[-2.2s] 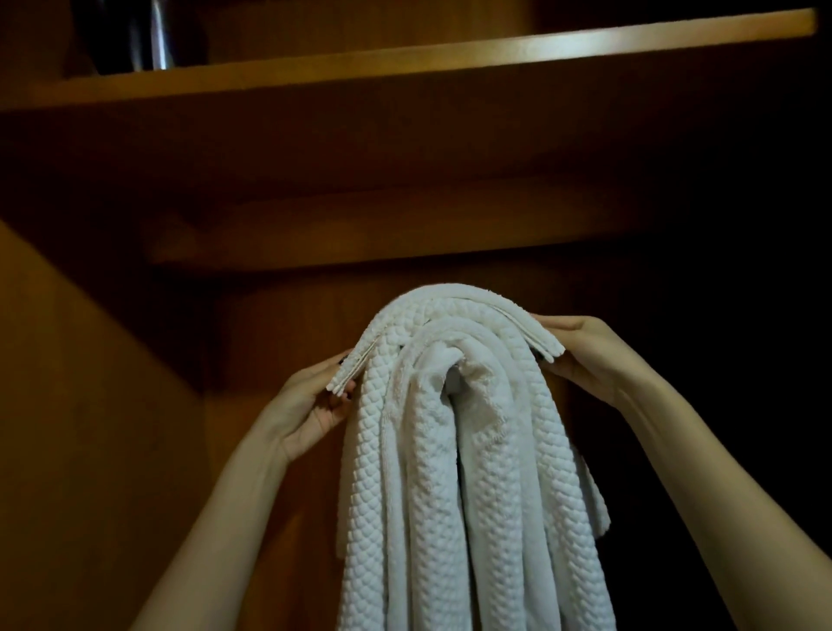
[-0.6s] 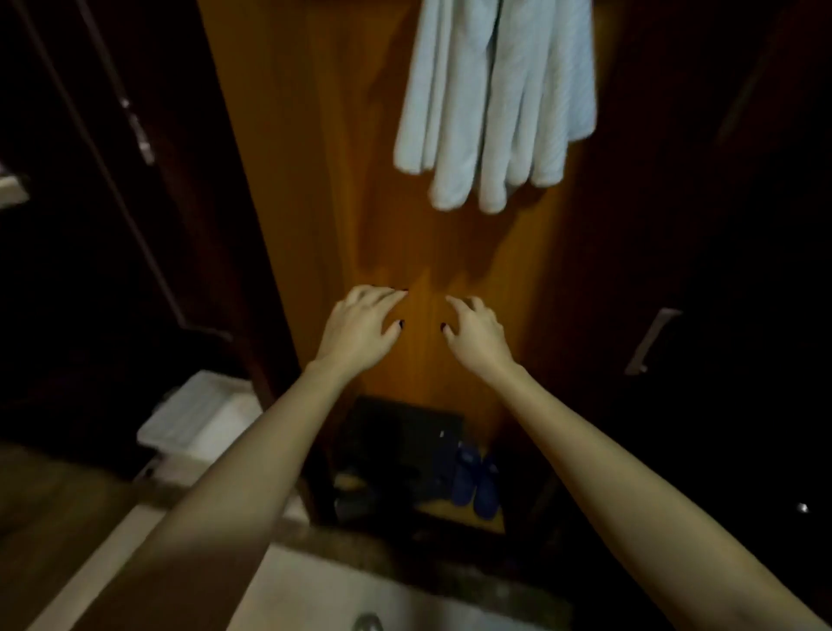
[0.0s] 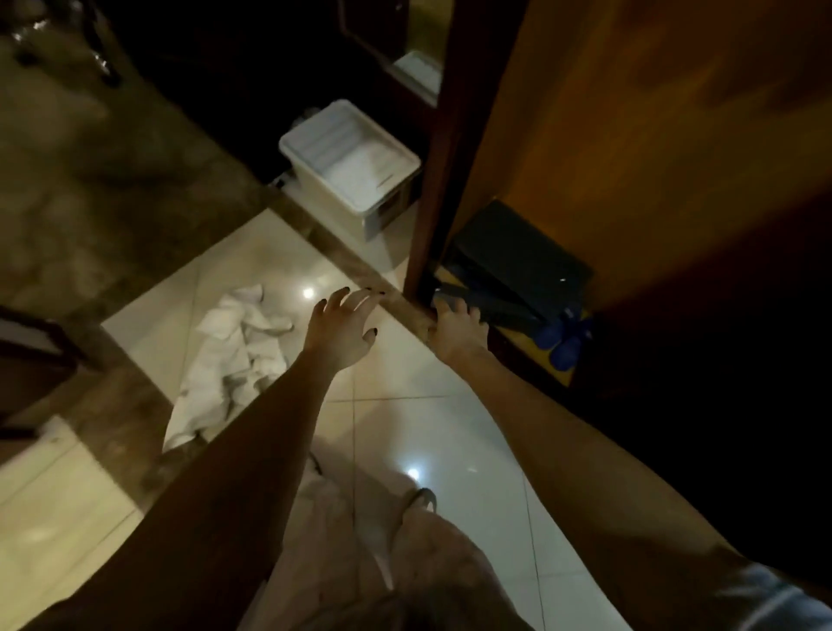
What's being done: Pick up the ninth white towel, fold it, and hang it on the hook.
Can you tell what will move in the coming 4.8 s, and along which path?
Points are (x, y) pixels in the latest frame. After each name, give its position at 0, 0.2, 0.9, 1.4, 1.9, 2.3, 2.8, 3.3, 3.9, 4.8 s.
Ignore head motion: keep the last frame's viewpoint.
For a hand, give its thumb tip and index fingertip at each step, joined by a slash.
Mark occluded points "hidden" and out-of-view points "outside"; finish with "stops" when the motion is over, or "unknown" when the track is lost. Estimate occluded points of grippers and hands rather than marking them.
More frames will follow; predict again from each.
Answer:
small white towel with flower logo: (239, 311) (239, 311) (239, 311) (239, 311) (240, 308) (272, 281) (244, 219) (345, 222) (621, 213) outside
left hand: (373, 330)/(379, 292) (309, 341)/(314, 305) (235, 337)/(235, 316) (273, 313)/(277, 302) (271, 308)/(273, 307) (260, 278)/(254, 277) (241, 207)/(236, 185) (300, 211)/(300, 204) (531, 113)/(544, 92) outside
right hand: (433, 328)/(439, 297) (357, 336)/(354, 302) (285, 322)/(287, 309) (285, 321)/(290, 320) (285, 306)/(282, 308) (281, 265)/(276, 267) (284, 187)/(269, 184) (436, 142)/(423, 122) (822, 204)/(816, 189) outside

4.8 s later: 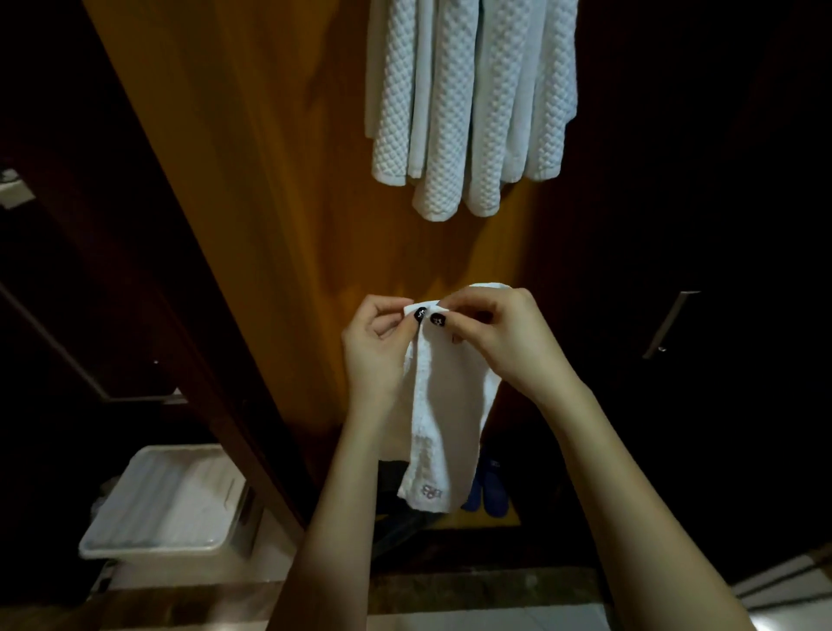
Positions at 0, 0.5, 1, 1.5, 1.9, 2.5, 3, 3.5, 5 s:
small white towel with flower logo: (446, 397) (413, 375) (408, 372) (418, 345) (428, 308) (457, 284) (468, 260) (497, 251) (463, 322)
left hand: (419, 314)/(412, 308) (403, 285)/(405, 276) (430, 291)/(419, 258) (425, 247)/(415, 221) (399, 206)/(394, 187) (411, 195)/(403, 168) (426, 179)/(423, 162) (440, 184)/(438, 165) (457, 190)/(463, 167)
right hand: (434, 313)/(430, 313) (419, 298)/(421, 296) (428, 274)/(435, 279) (464, 243)/(475, 279) (512, 241)/(525, 253) (546, 173)/(557, 182) (554, 167)/(549, 171) (567, 157)/(572, 162) (475, 191)/(494, 195)

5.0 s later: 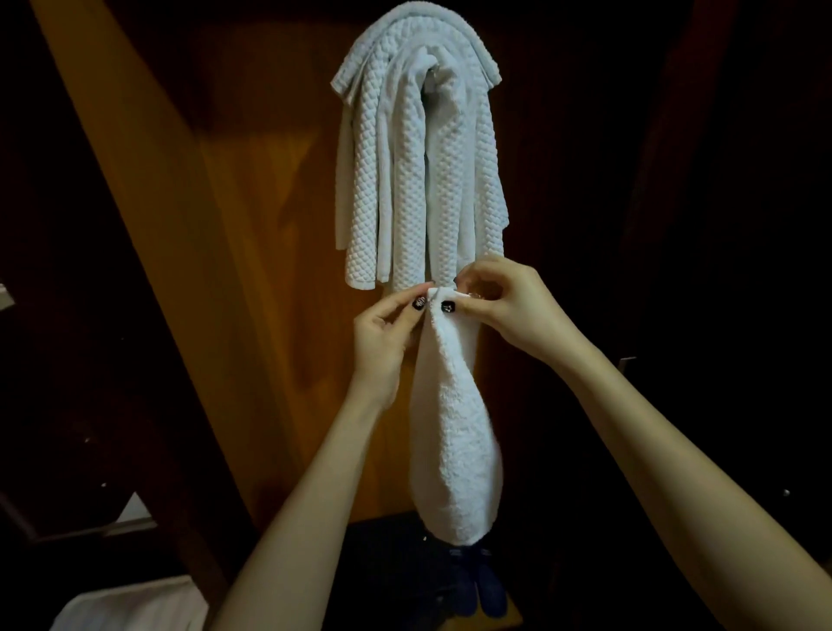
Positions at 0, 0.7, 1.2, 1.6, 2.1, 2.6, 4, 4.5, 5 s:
small white towel with flower logo: (454, 416) (483, 386) (453, 357) (454, 336) (487, 380) (456, 385) (461, 329) (465, 342) (448, 365)
left hand: (427, 299)/(430, 282) (456, 324)/(458, 293) (426, 282)/(421, 243) (416, 260)/(405, 227) (453, 290)/(433, 226) (411, 291)/(429, 278) (435, 301)/(440, 267) (441, 361)/(439, 283) (439, 310)/(447, 312)
right hand: (442, 299)/(457, 300) (461, 267)/(468, 256) (446, 344)/(472, 282) (476, 352)/(477, 307) (460, 296)/(472, 267) (528, 297)/(506, 247) (498, 348)/(487, 269) (511, 353)/(508, 279) (482, 351)/(454, 296)

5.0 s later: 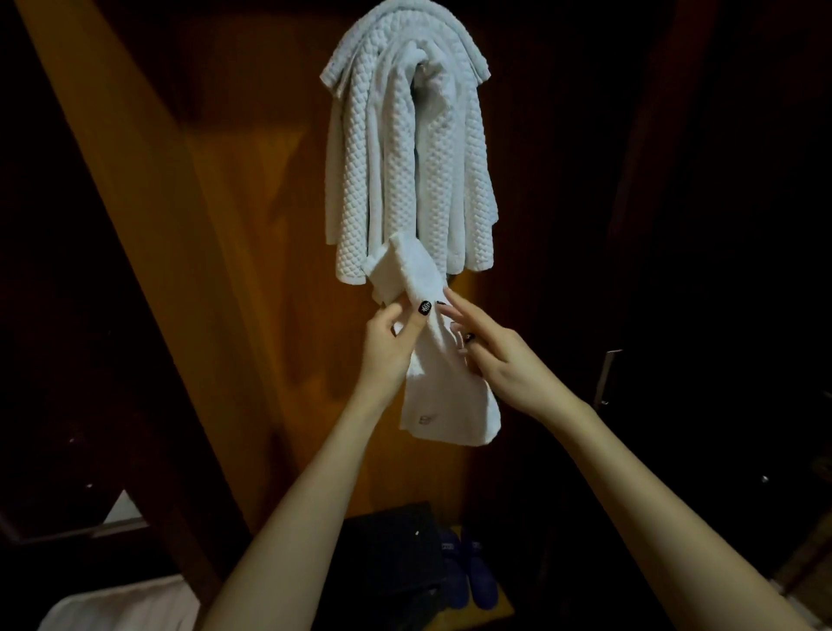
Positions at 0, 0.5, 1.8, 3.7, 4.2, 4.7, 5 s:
small white towel with flower logo: (438, 358) (440, 385) (495, 310) (467, 335) (469, 347) (455, 339) (439, 334)
left hand: (429, 304)/(437, 306) (440, 332)/(438, 354) (451, 390)/(453, 378) (373, 371)/(369, 376) (384, 365)/(380, 360) (361, 351)/(356, 357) (335, 340)/(336, 327)
right hand: (472, 344)/(443, 290) (460, 289)/(459, 283) (533, 206)/(547, 214) (550, 267)/(557, 275) (550, 284)/(556, 292) (545, 278)/(551, 288) (533, 276)/(540, 290)

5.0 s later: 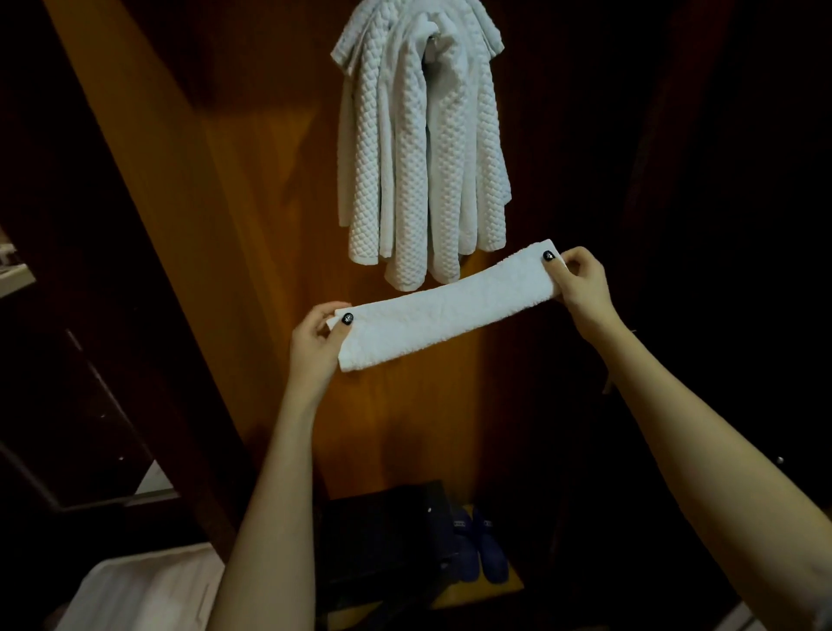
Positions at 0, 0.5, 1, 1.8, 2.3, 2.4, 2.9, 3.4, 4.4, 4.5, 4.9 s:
small white towel with flower logo: (450, 311) (419, 249) (393, 78) outside outside outside outside (334, 38) hidden hidden hidden
left hand: (348, 317)/(349, 304) (306, 245)/(332, 248) (283, 83)/(288, 58) outside outside outside (327, 15)/(328, 5) (316, 38)/(329, 50) (367, 271)/(362, 239) (371, 322)/(367, 287) outside/(264, 625)
right hand: (545, 254)/(551, 268) (535, 208)/(535, 181) (526, 80)/(507, 50) outside outside outside (487, 19)/outside (499, 31)/(489, 44) (493, 280)/(491, 247) (475, 329)/(471, 285) (364, 626)/(339, 569)

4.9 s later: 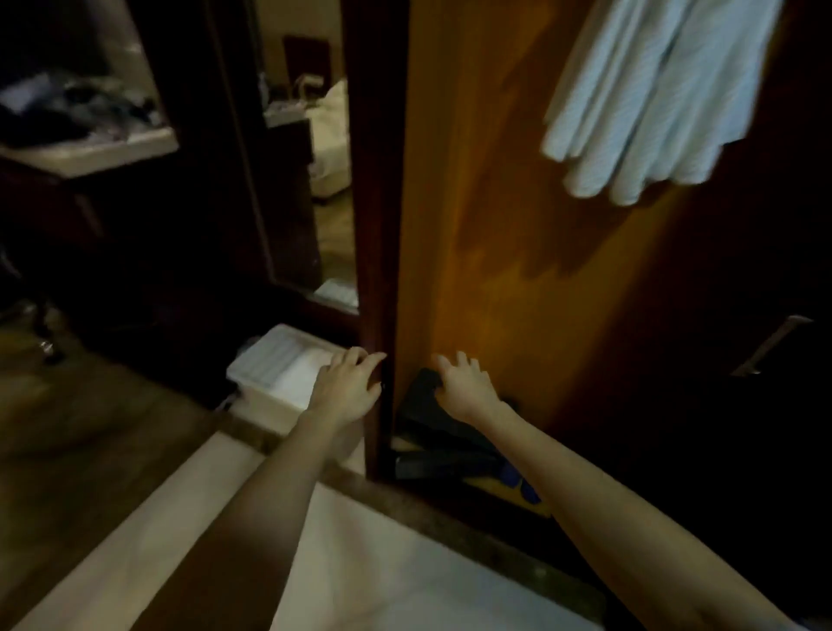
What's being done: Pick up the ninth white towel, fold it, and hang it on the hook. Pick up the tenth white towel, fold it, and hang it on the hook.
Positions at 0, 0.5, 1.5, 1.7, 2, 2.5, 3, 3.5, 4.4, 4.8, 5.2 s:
white waffle-textured towel: hidden outside outside outside outside (222, 608) (238, 474) (216, 382) (501, 327) (533, 316) (539, 294)
left hand: (381, 381)/(384, 349) (257, 596)/(251, 562) outside/(187, 615) (207, 618)/(205, 597) (198, 610)/(192, 613) (124, 600)/(132, 597) (111, 488)/(126, 479) (107, 308)/(120, 292) (522, 171)/(523, 155) (603, 148)/(612, 112) (618, 94)/(635, 73)
right hand: (438, 385)/(436, 350) (304, 555)/(295, 526) (235, 598)/(238, 575) (237, 594)/(232, 577) (240, 587)/(233, 585) (254, 546)/(249, 549) (259, 428)/(254, 430) (261, 245)/(248, 243) (546, 132)/(537, 97) (630, 137)/(660, 74) (639, 161)/(654, 99)

